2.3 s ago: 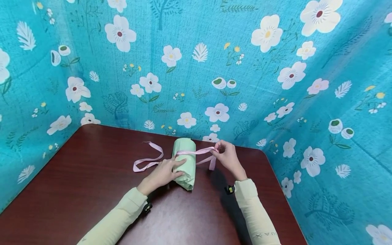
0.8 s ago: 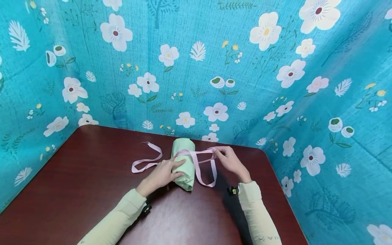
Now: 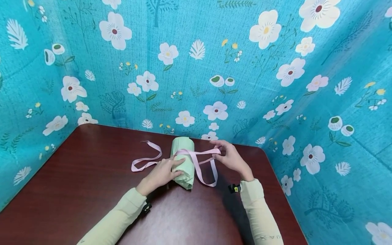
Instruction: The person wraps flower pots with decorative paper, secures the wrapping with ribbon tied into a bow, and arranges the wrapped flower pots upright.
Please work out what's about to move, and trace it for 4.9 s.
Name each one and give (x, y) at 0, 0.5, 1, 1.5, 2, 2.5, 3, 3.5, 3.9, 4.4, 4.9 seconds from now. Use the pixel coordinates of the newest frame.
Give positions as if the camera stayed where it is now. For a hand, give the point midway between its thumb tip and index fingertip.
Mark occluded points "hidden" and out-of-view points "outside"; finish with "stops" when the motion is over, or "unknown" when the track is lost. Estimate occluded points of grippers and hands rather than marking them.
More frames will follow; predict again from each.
left hand: (188, 167) (188, 167) (188, 166) (188, 167) (188, 166) (188, 167) (188, 167) (186, 164) (180, 158) (171, 158) (145, 152)
right hand: (215, 151) (204, 163) (197, 165) (198, 169) (212, 149) (224, 141) (226, 140) (229, 154) (224, 157) (213, 164) (221, 164)

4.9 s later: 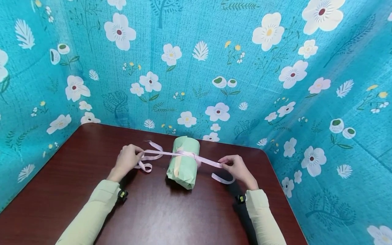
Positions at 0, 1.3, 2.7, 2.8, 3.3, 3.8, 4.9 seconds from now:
pink ribbon: (186, 154) (186, 155) (179, 154) stops
left hand: (147, 152) (137, 147) (160, 164) (156, 163) (154, 159) (157, 145) (130, 146)
right hand: (222, 164) (226, 171) (198, 156) (200, 157) (201, 160) stops

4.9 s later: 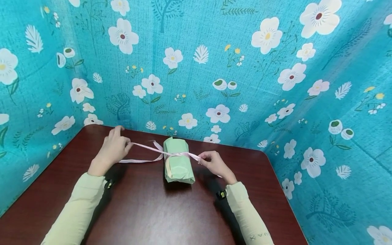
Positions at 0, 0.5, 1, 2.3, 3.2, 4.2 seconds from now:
pink ribbon: (178, 154) (179, 154) (179, 154) (187, 150) (187, 149) (180, 152)
left hand: (133, 147) (159, 137) (179, 125) (192, 157) (187, 153) (179, 145)
right hand: (200, 162) (202, 161) (201, 161) (188, 149) (190, 145) (185, 154)

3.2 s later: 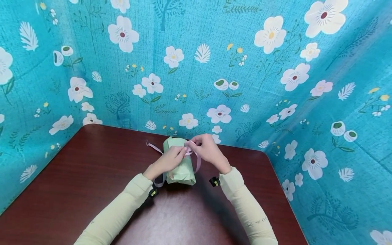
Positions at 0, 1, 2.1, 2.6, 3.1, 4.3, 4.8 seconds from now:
pink ribbon: (188, 150) (180, 153) (181, 148) (182, 148) stops
left hand: (188, 154) (179, 145) (181, 146) (184, 145) (185, 142) (185, 143) (182, 140)
right hand: (191, 146) (186, 155) (190, 146) (191, 149) (194, 150) (194, 152) (202, 145)

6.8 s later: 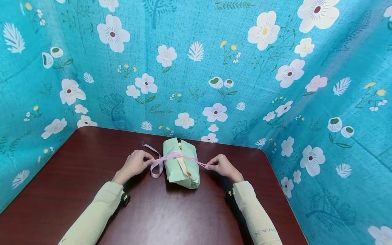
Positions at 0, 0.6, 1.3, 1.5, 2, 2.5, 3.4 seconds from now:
flower pot wrapped in green paper: (181, 163) (182, 163) (182, 163) (181, 163) (181, 162) (181, 155) (184, 157)
pink ribbon: (178, 155) (180, 154) (181, 154) (179, 155) (180, 162) (180, 167) (182, 176)
left hand: (157, 162) (160, 160) (171, 153) (174, 156) (176, 152) (179, 154) (181, 165)
right hand: (210, 168) (208, 168) (201, 163) (194, 166) (188, 164) (188, 159) (192, 165)

